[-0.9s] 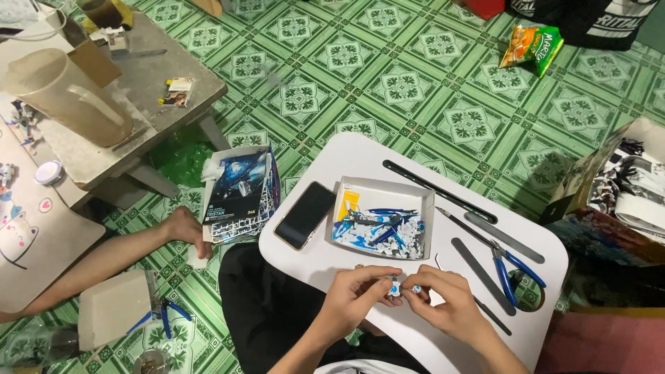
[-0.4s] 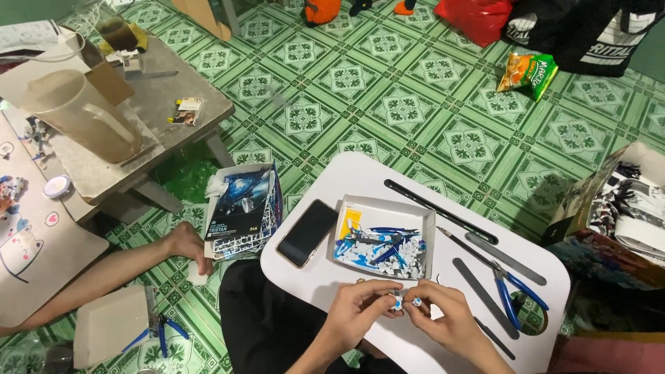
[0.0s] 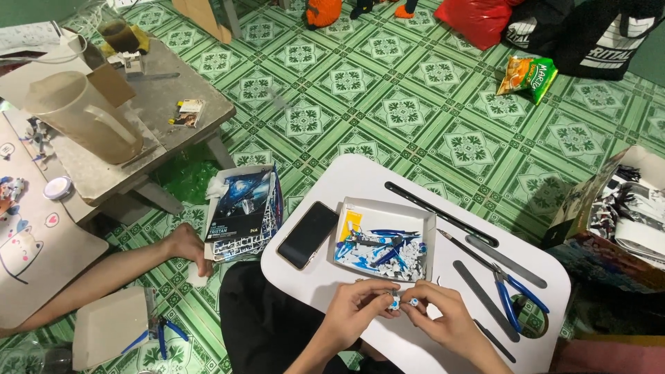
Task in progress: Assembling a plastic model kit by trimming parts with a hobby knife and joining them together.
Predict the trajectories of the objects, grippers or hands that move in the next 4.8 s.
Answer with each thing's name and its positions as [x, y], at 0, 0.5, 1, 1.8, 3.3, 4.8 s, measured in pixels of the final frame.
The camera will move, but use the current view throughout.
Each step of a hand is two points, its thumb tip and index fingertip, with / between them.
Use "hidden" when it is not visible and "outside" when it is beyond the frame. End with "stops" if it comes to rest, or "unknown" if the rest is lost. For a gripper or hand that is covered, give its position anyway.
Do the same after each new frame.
larger white and blue model subassembly: [395, 302] [393, 301] [394, 313] [401, 297] [420, 275] [425, 275]
small white and blue spiked model piece: [414, 302] [412, 303] [413, 315] hidden [442, 274] [439, 278]
left hand: [393, 296]/[401, 286] [391, 295]/[399, 288] [391, 303]/[398, 297] [397, 294]/[407, 282] [422, 285]/[419, 268] [425, 285]/[425, 267]
right hand: [402, 305]/[401, 302] [401, 306]/[401, 301] [402, 312]/[402, 307] [409, 296]/[409, 297] [446, 276]/[437, 271] [438, 287]/[444, 276]

